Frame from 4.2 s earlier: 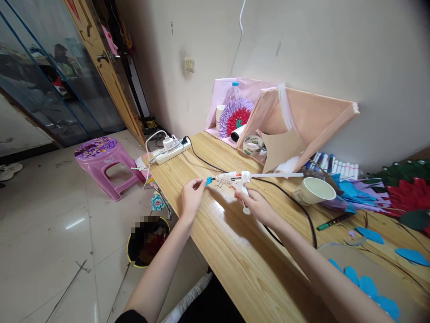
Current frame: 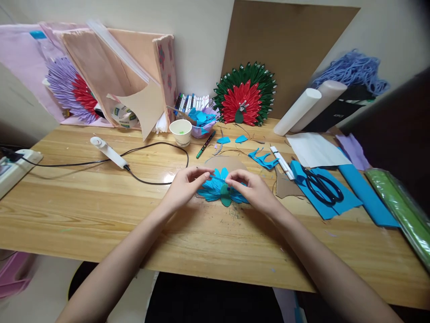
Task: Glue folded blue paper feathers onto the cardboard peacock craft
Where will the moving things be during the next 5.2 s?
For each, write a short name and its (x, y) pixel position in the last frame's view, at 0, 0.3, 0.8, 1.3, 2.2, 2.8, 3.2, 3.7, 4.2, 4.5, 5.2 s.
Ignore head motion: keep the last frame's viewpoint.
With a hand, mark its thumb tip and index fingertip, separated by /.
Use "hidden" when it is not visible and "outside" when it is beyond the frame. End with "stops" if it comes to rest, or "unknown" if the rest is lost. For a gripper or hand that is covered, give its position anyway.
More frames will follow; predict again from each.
white hot glue gun: (107, 151) (107, 151) (107, 151) (107, 151) (107, 151) (106, 155) (106, 168) (101, 174) (104, 173) (102, 174) (104, 150)
folded blue paper feather: (218, 179) (221, 183) (217, 182) (216, 182) (178, 181) (83, 184) (73, 186) (75, 188) (76, 189) (76, 189) (67, 188)
left hand: (213, 175)/(215, 172) (218, 183)/(218, 181) (217, 180)/(215, 176) (214, 178)/(211, 174) (174, 177)/(174, 173) (72, 185)/(75, 182) (62, 188)/(65, 187) (64, 190)/(69, 189) (67, 190)/(70, 189) (66, 190)/(70, 189) (51, 193)/(57, 190)
right hand: (227, 181)/(226, 184) (223, 186)/(224, 191) (221, 183)/(222, 189) (221, 188)/(222, 185) (204, 184)/(198, 182) (107, 165)/(112, 163) (110, 181)/(118, 183) (106, 185)/(116, 190) (111, 184)/(119, 189) (110, 185)/(118, 190) (103, 162)/(112, 168)

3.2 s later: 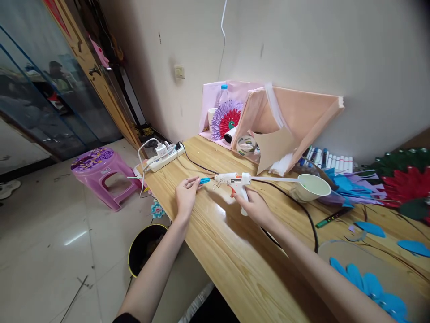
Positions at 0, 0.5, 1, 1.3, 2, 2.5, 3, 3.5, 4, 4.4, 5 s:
white hot glue gun: (235, 182) (232, 186) (232, 185) (232, 185) (238, 167) stops
folded blue paper feather: (204, 180) (204, 182) (204, 183) (204, 183) (203, 180) (228, 203) (315, 265) (402, 297) outside outside outside
left hand: (201, 179)/(199, 177) (201, 181)/(199, 179) (202, 181)/(200, 180) (201, 181)/(199, 180) (198, 180)/(196, 177) (218, 195)/(218, 185) (311, 254)/(320, 218) (408, 317)/outside outside outside/(416, 295) (429, 304)/(416, 301)
right hand: (234, 194)/(233, 197) (231, 196)/(233, 204) (233, 197)/(234, 203) (233, 197)/(235, 205) (234, 176)/(233, 182) (245, 186)/(246, 178) (332, 243)/(320, 239) outside/(406, 299) outside outside outside

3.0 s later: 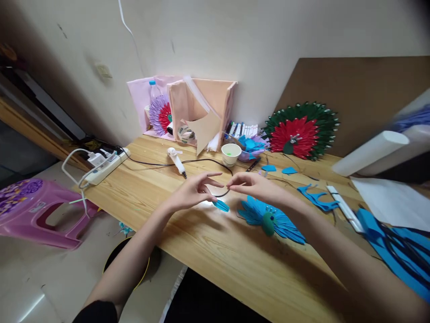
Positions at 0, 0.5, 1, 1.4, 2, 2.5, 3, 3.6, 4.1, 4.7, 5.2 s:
folded blue paper feather: (221, 205) (272, 202) (308, 201) (322, 198) (301, 201) (297, 204) (297, 205) (295, 206) (295, 205) (292, 203) (295, 206)
left hand: (217, 199)/(223, 173) (263, 210)/(275, 181) (291, 183)/(290, 175) (288, 198)/(284, 199) (287, 200)/(284, 202) (288, 201)/(285, 203) (286, 200)/(284, 202) (287, 199)/(283, 199) (286, 198)/(283, 199) (283, 193)/(281, 198) (284, 194)/(282, 198)
right hand: (230, 187)/(227, 187) (267, 212)/(265, 202) (302, 205)/(294, 196) (318, 196)/(317, 195) (298, 201)/(299, 198) (295, 204)/(294, 201) (296, 206)/(295, 207) (294, 204)/(292, 205) (295, 208)/(291, 208) (291, 202)/(289, 205) (292, 201)/(292, 204)

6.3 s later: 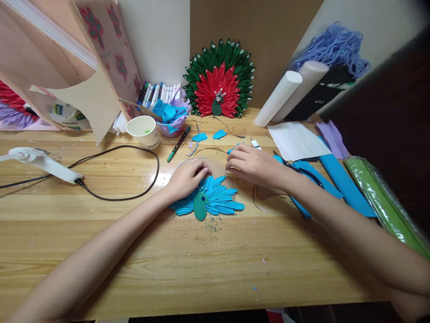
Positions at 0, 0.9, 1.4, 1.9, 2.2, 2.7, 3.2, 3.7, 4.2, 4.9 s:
blue paper feather piece: (219, 135) (219, 135) (219, 135) (219, 135) (217, 138) (188, 182) (193, 207) (196, 210) (201, 208) (202, 207)
left hand: (209, 169)/(210, 174) (201, 214)/(211, 190) (203, 208)/(209, 190) (189, 191)/(192, 180) (183, 189)/(187, 177) (190, 190)/(193, 185) (203, 204)/(205, 210) (202, 202)/(206, 212) (201, 206)/(206, 213) (200, 199)/(203, 205)
right hand: (229, 167)/(229, 170) (252, 167)/(245, 164) (250, 171)/(242, 167) (230, 150)/(222, 149) (224, 142)/(217, 140) (196, 186)/(197, 175) (203, 205)/(193, 205) (205, 208)/(197, 207) (205, 203)/(205, 204) (209, 202)/(207, 205)

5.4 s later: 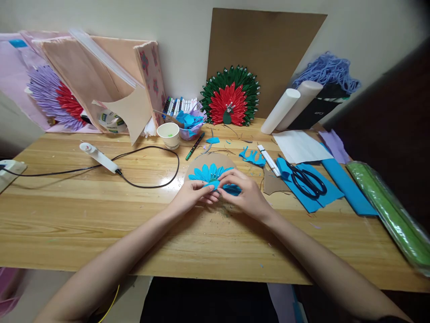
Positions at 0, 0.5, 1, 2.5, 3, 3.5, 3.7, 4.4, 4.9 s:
right hand: (220, 189)/(220, 191) (219, 190)/(221, 190) (220, 187)/(226, 182) (221, 187)/(218, 188) (221, 190)/(216, 192) (220, 186)/(219, 187) (222, 183)/(221, 185) stops

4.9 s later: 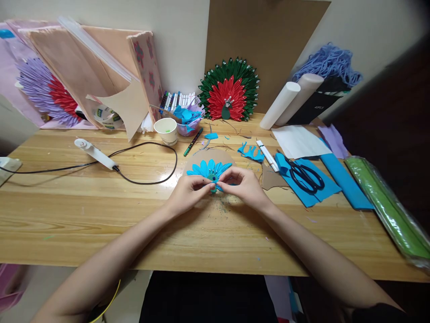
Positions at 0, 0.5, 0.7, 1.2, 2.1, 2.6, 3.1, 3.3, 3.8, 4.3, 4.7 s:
blue paper feather piece: (216, 185) (216, 185) (208, 185) (212, 184) (214, 184) (213, 182) (214, 182) (214, 182) (214, 181) (214, 177) (213, 177)
left hand: (215, 185)/(216, 190) (215, 187)/(212, 193) (211, 184)/(207, 190) (216, 185)/(212, 193) (215, 186)/(215, 189) (213, 180)/(213, 187) (215, 184)/(216, 186) (213, 185)/(215, 186) (210, 183)/(214, 184) (205, 177)/(208, 181) (211, 175)/(209, 182)
right hand: (217, 185)/(221, 183) (218, 187)/(221, 184) (228, 174)/(232, 173) (221, 186)/(214, 186) (218, 185)/(216, 186) (219, 190)/(213, 192) (215, 186)/(217, 184) (215, 186)/(216, 186) (219, 184)/(217, 185) (221, 181)/(220, 184) (219, 181)/(216, 179)

